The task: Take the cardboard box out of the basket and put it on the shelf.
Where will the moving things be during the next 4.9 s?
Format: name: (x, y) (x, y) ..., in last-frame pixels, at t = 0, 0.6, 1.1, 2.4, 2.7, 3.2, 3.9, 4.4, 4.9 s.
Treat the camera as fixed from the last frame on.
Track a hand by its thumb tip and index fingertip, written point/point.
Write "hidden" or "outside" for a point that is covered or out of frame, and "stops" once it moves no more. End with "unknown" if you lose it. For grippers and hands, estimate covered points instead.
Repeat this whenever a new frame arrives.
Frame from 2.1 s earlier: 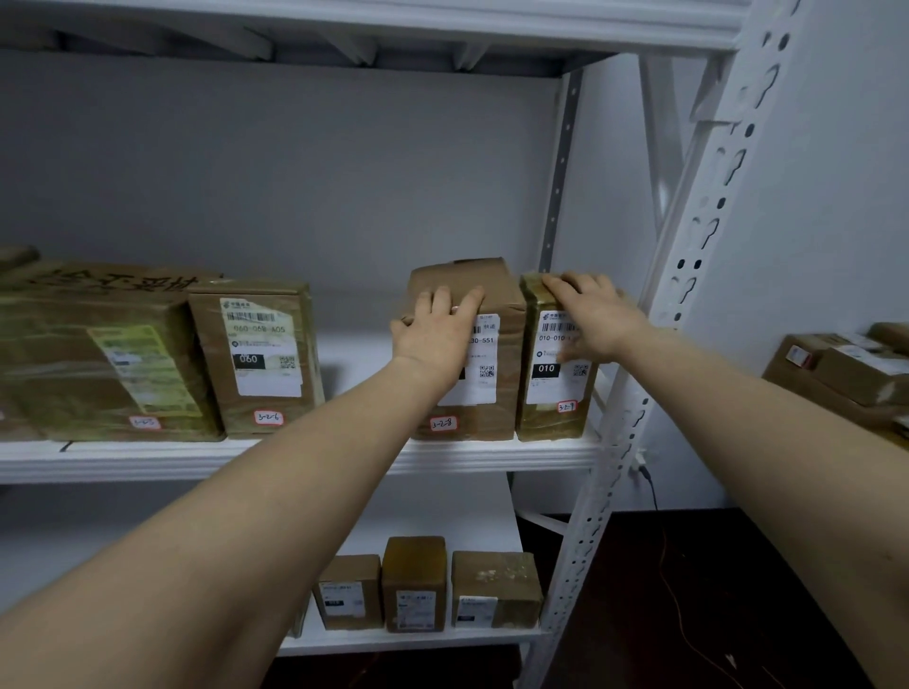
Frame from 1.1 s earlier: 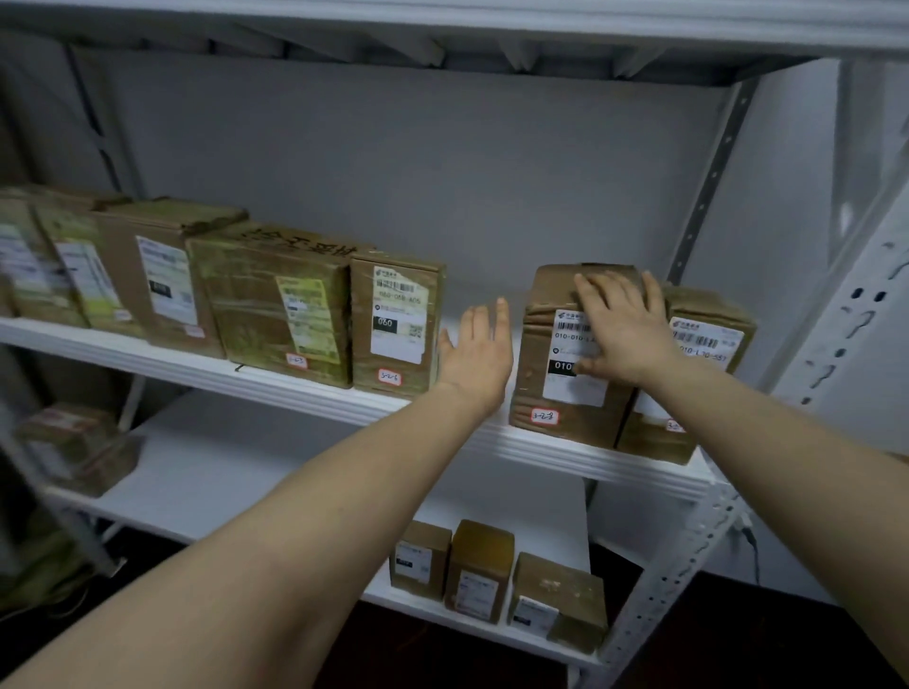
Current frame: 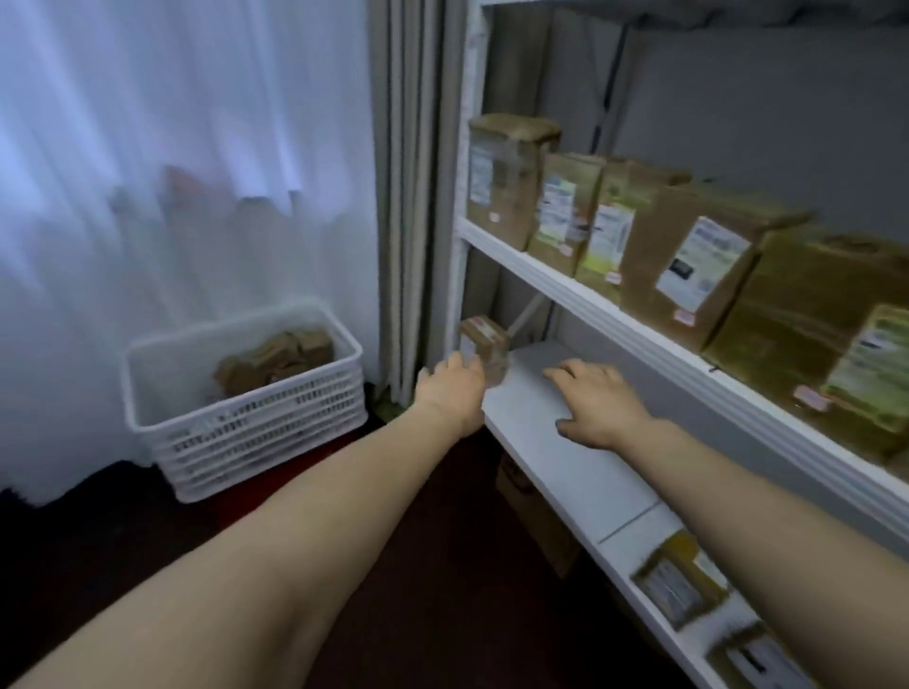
small flat taped cardboard box labeled 3-1-5: (277, 351) (277, 351) (277, 351) (252, 324) (254, 283) (260, 234) (330, 223) (397, 224) (479, 259)
left hand: (477, 410)/(472, 362) (242, 372)/(228, 347) (197, 342)/(186, 331) (224, 324)/(209, 314) (221, 270)/(209, 268) (220, 224)/(227, 225) (289, 211)/(297, 214) (355, 209)/(366, 208) (434, 234)/(447, 234)
right hand: (554, 417)/(544, 364) (312, 362)/(306, 344) (270, 327)/(268, 319) (262, 298)/(262, 310) (268, 255)/(267, 268) (272, 204)/(270, 234) (337, 205)/(336, 233) (400, 209)/(412, 214) (467, 243)/(527, 245)

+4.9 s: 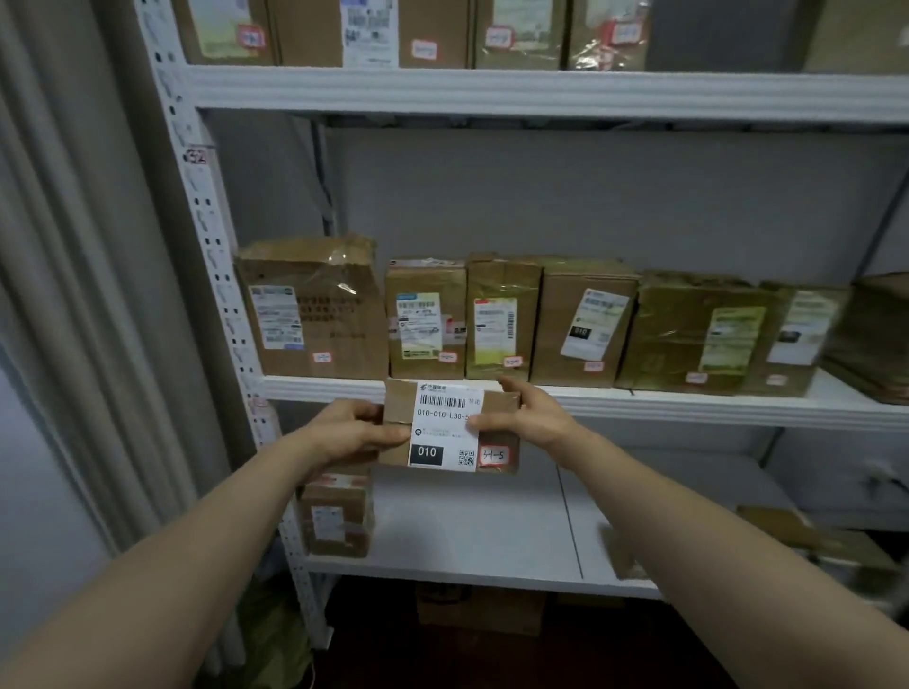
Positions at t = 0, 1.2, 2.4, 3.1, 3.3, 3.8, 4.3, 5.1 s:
small flat taped cardboard box labeled 3-1-5: (452, 426) (766, 51) (746, 17) (738, 27) (734, 29) (767, 26) hidden hidden
left hand: (406, 436)/(407, 424) (732, 34)/outside outside (696, 16)/outside (686, 18)/outside (610, 39)/outside (352, 344)/(311, 298) outside
right hand: (466, 421)/(494, 381) (775, 83)/(806, 3) (742, 23)/outside (737, 60)/outside (734, 62)/outside (659, 53)/outside (431, 329)/(390, 278) outside

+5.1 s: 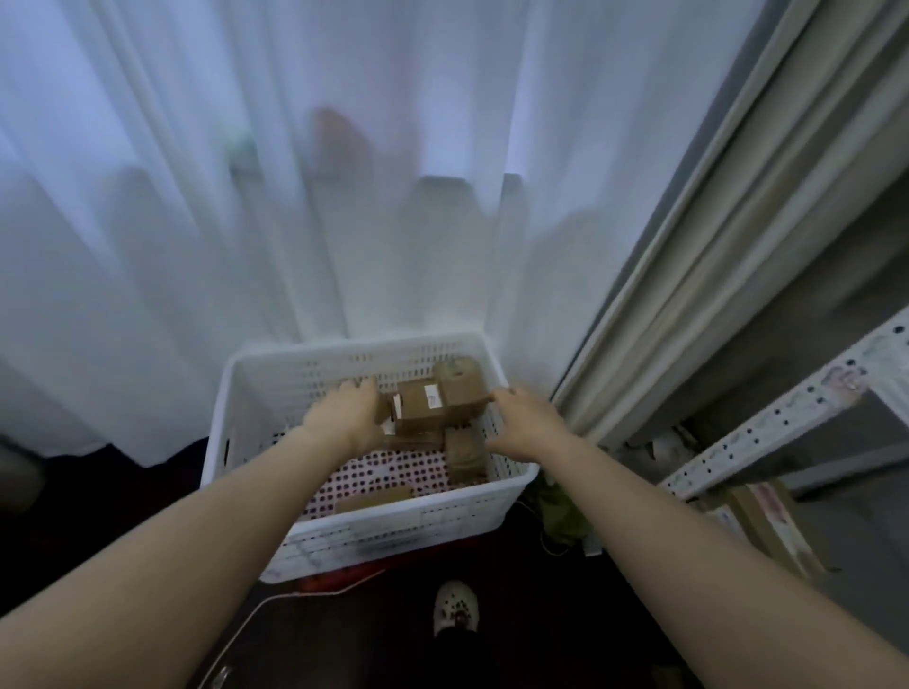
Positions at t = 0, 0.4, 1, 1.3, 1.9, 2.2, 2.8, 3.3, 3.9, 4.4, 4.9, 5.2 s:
small cardboard box labeled 3-3-10: hidden (368, 365) (361, 400) (359, 403) (388, 281) (409, 207) (698, 159) outside outside hidden hidden hidden
left hand: (383, 426)/(372, 388) (356, 393)/(347, 384) (361, 383)/(333, 405) (360, 401)/(340, 407) (348, 278)/(358, 277) (370, 203)/(384, 197) (644, 144)/(682, 117) outside unknown
right hand: (485, 437)/(488, 399) (438, 396)/(437, 382) (397, 412)/(393, 407) (399, 412)/(399, 408) (415, 280)/(416, 284) (440, 216)/(446, 226) (722, 193)/(786, 113) outside unknown

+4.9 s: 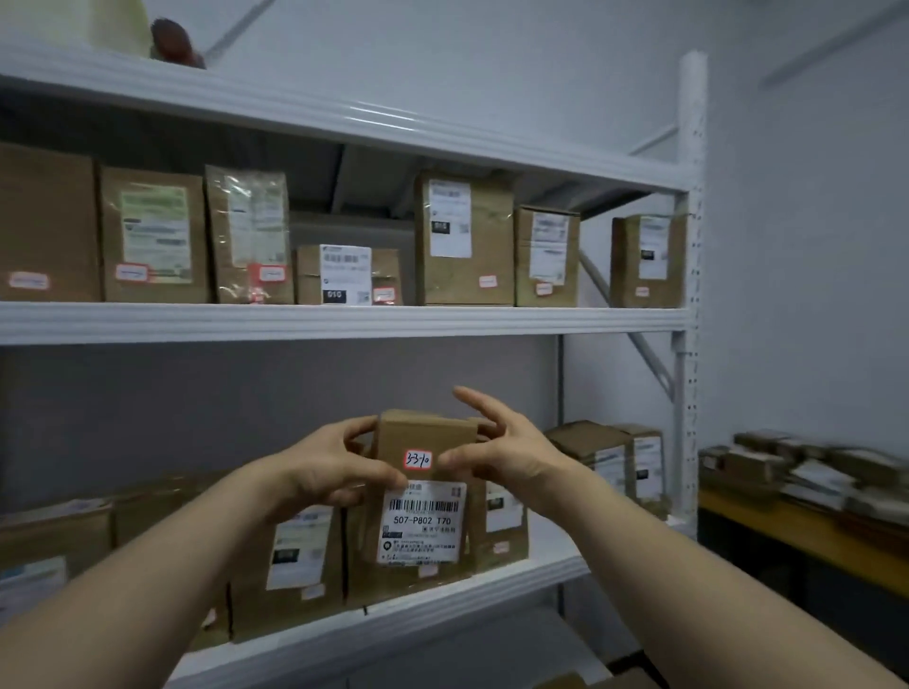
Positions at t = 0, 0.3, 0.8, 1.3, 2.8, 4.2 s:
small cardboard box labeled 3-3-10: (423, 489) (586, 417) (666, 371) (721, 364) (712, 280) (722, 262)
upright cardboard box labeled 3-1-9: (648, 261) (648, 261) (648, 261) (648, 261) (615, 262) (615, 267)
left hand: (405, 484)/(404, 425) (578, 411)/(568, 384) (649, 367)/(655, 361) (711, 358)/(707, 342) (626, 288)/(610, 283) (658, 236)/(631, 209)
right hand: (437, 466)/(448, 392) (603, 397)/(603, 359) (689, 354)/(677, 340) (734, 350)/(725, 324) (717, 271)/(715, 257) (727, 252)/(714, 236)

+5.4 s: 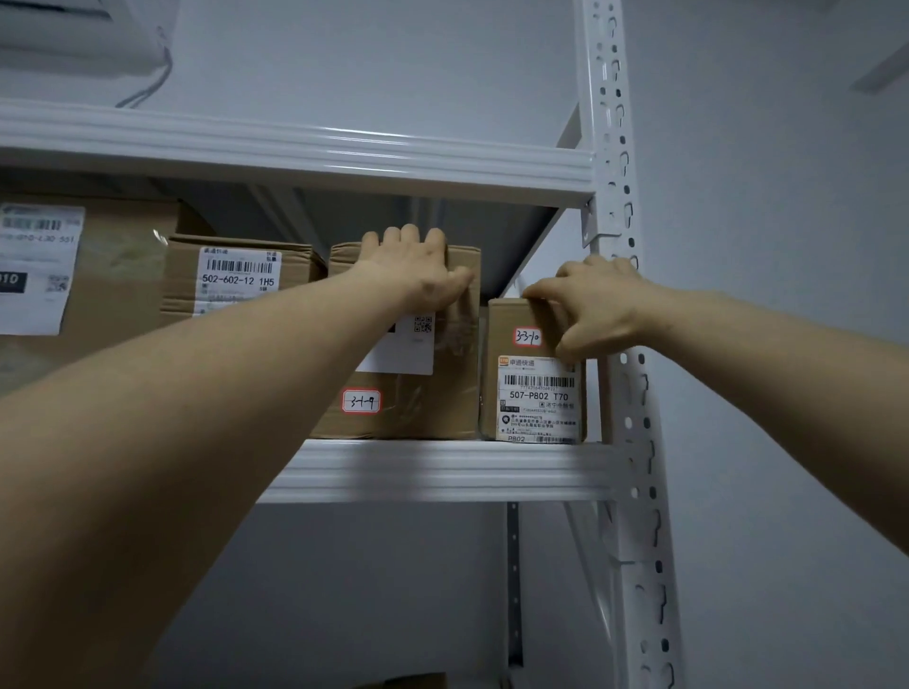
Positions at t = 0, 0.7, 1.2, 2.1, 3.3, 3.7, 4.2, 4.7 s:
small cardboard box labeled 3-3-10: (533, 372) (524, 373) (525, 373) (532, 403) hidden hidden hidden hidden
left hand: (467, 265)/(434, 240) (463, 265)/(432, 235) (460, 267)/(437, 225) (373, 257)/(358, 203) unknown
right hand: (543, 346)/(521, 294) (537, 420)/(505, 285) (518, 416)/(501, 272) (396, 414)/(410, 258) unknown

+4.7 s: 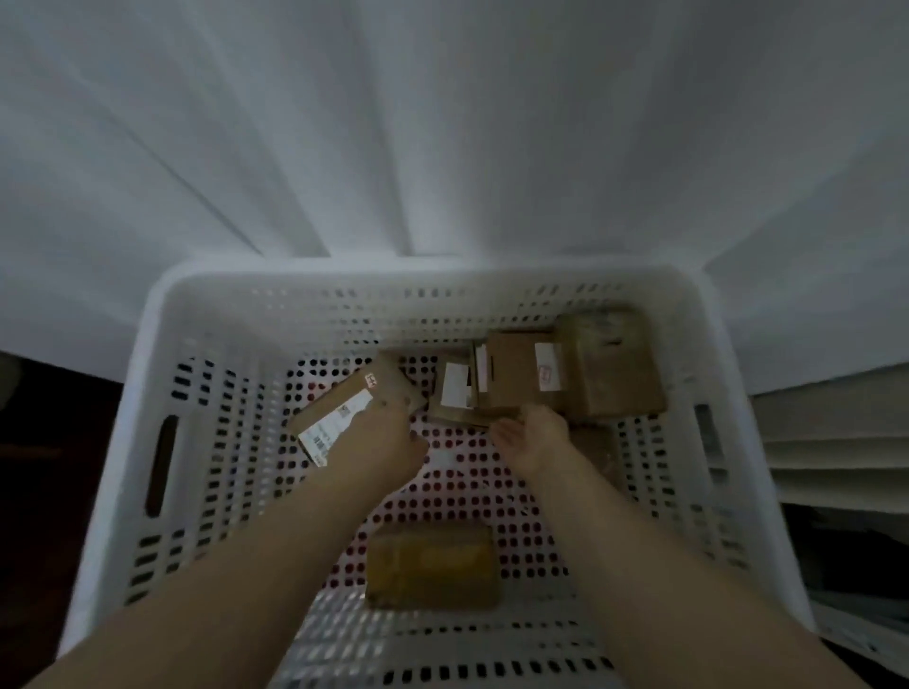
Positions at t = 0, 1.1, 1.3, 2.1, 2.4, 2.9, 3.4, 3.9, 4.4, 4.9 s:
flat rectangular cardboard box labeled 3-3-7: (520, 372) (475, 422) (503, 380) hidden hidden hidden hidden hidden hidden hidden
left hand: (416, 429)/(401, 397) (376, 367)/(371, 417) (391, 405)/(373, 418) unknown
right hand: (514, 412)/(504, 413) (474, 472)/(466, 480) (531, 530)/(520, 500) unknown

